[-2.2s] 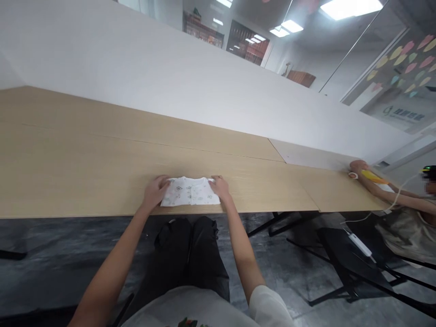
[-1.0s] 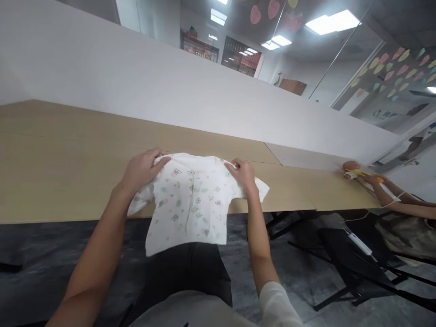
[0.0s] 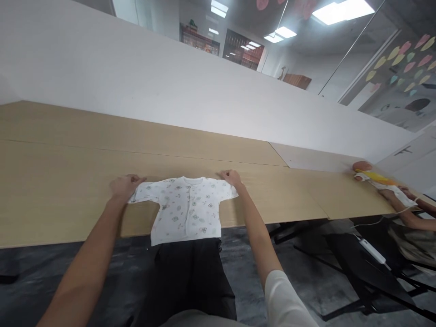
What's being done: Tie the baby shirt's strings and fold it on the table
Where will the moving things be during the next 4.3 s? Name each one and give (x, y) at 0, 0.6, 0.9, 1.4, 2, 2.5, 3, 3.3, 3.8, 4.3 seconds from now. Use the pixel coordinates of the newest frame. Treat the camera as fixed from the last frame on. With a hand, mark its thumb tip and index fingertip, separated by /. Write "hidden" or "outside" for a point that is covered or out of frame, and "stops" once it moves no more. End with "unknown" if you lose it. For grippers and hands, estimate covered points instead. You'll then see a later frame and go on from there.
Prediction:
left hand: (146, 178)/(138, 182) (154, 182)/(154, 183) (188, 187)/(190, 187) (190, 185)/(190, 185) (190, 185)/(190, 186) (189, 187)/(193, 186) (191, 187)/(192, 187) (190, 195)/(189, 197) stops
right hand: (220, 173)/(227, 180) (224, 178)/(223, 179) (193, 186)/(189, 186) (196, 186)/(190, 183) (196, 186)/(194, 183) (194, 186)/(193, 181) (201, 185)/(198, 178) (197, 193)/(194, 192) (195, 197)/(192, 196) (196, 196)/(194, 199)

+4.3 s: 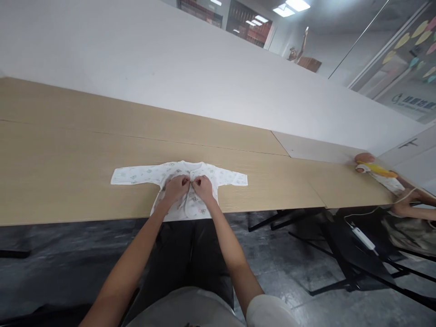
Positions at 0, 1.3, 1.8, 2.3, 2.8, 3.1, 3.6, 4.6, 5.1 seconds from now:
left hand: (188, 182)/(189, 182) (188, 194)/(187, 195) (187, 194)/(189, 195) (188, 194)/(191, 192) (184, 180)/(187, 179) (188, 171)/(190, 171) stops
right hand: (195, 183)/(194, 185) (193, 194)/(190, 195) (193, 195)/(191, 197) (192, 193)/(191, 199) (201, 180)/(200, 181) (192, 170)/(188, 171) (197, 171)/(195, 168) (194, 174)/(192, 170) (194, 172)/(194, 172)

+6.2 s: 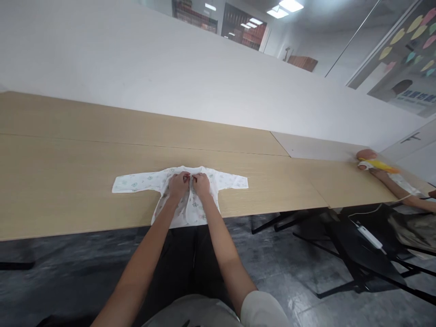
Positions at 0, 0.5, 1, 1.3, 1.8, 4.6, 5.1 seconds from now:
left hand: (188, 178)/(189, 175) (183, 186)/(187, 186) (191, 187)/(193, 187) (191, 187)/(193, 188) (192, 185)/(194, 185) (191, 187)/(193, 184) (190, 186)/(191, 181)
right hand: (196, 178)/(191, 177) (189, 185)/(190, 187) (196, 187)/(192, 184) (199, 186)/(195, 182) (198, 185)/(194, 182) (196, 195)/(190, 196) (196, 187)/(193, 186)

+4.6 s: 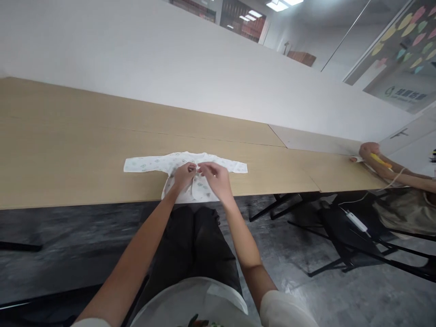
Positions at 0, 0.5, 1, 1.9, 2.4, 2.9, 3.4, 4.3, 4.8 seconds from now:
left hand: (194, 170)/(196, 168) (193, 170)/(194, 166) (193, 168)/(193, 167) (194, 167)/(192, 166) (194, 167)/(192, 167) (193, 167)/(192, 167) (189, 173)/(190, 173) (196, 182)/(195, 183) (194, 179)/(196, 181)
right hand: (202, 168)/(197, 169) (198, 171)/(195, 169) (196, 171)/(194, 171) (197, 171)/(194, 171) (196, 169)/(195, 168) (197, 169)/(198, 171) (196, 175)/(194, 177) (199, 182)/(195, 182) (198, 180)/(194, 181)

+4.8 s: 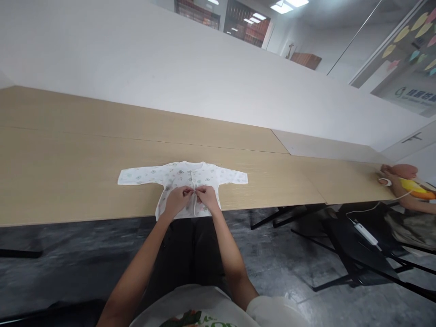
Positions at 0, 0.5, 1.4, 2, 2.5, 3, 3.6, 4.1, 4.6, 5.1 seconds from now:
white patterned baby shirt: (190, 188) (190, 188) (190, 187) (190, 188) (190, 189) (190, 190) (185, 152) (192, 136) (192, 180) (193, 184)
left hand: (192, 191)/(194, 193) (191, 190)/(193, 192) (189, 192)/(190, 192) (188, 194)/(191, 189) (179, 186)/(181, 182) (172, 169)/(170, 167) (158, 124)/(150, 121) (165, 110)/(156, 111) (158, 187)/(157, 187) (149, 197)/(153, 190)
right hand: (196, 192)/(192, 193) (193, 193)/(192, 193) (194, 193)/(194, 195) (195, 193)/(194, 195) (203, 181)/(202, 183) (214, 168)/(213, 168) (220, 134)/(225, 137) (221, 121)/(227, 125) (224, 188)/(227, 194) (236, 193)/(231, 189)

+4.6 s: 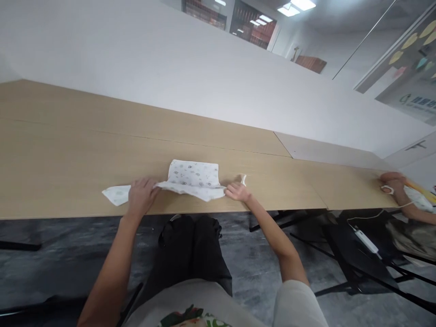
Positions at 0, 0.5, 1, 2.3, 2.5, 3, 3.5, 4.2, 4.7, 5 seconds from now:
left hand: (159, 185)/(158, 185) (150, 195)/(154, 188) (143, 193)/(148, 186) (135, 183)/(133, 175) (131, 178)/(129, 168) (125, 181)/(127, 176) stops
right hand: (224, 190)/(227, 195) (237, 195)/(232, 190) (240, 194)/(234, 187) (202, 209)/(198, 203) (201, 209)/(197, 204) (243, 190)/(244, 188) (253, 190)/(253, 190) (179, 189)/(180, 189) (209, 187)/(210, 180) (210, 192)/(213, 183)

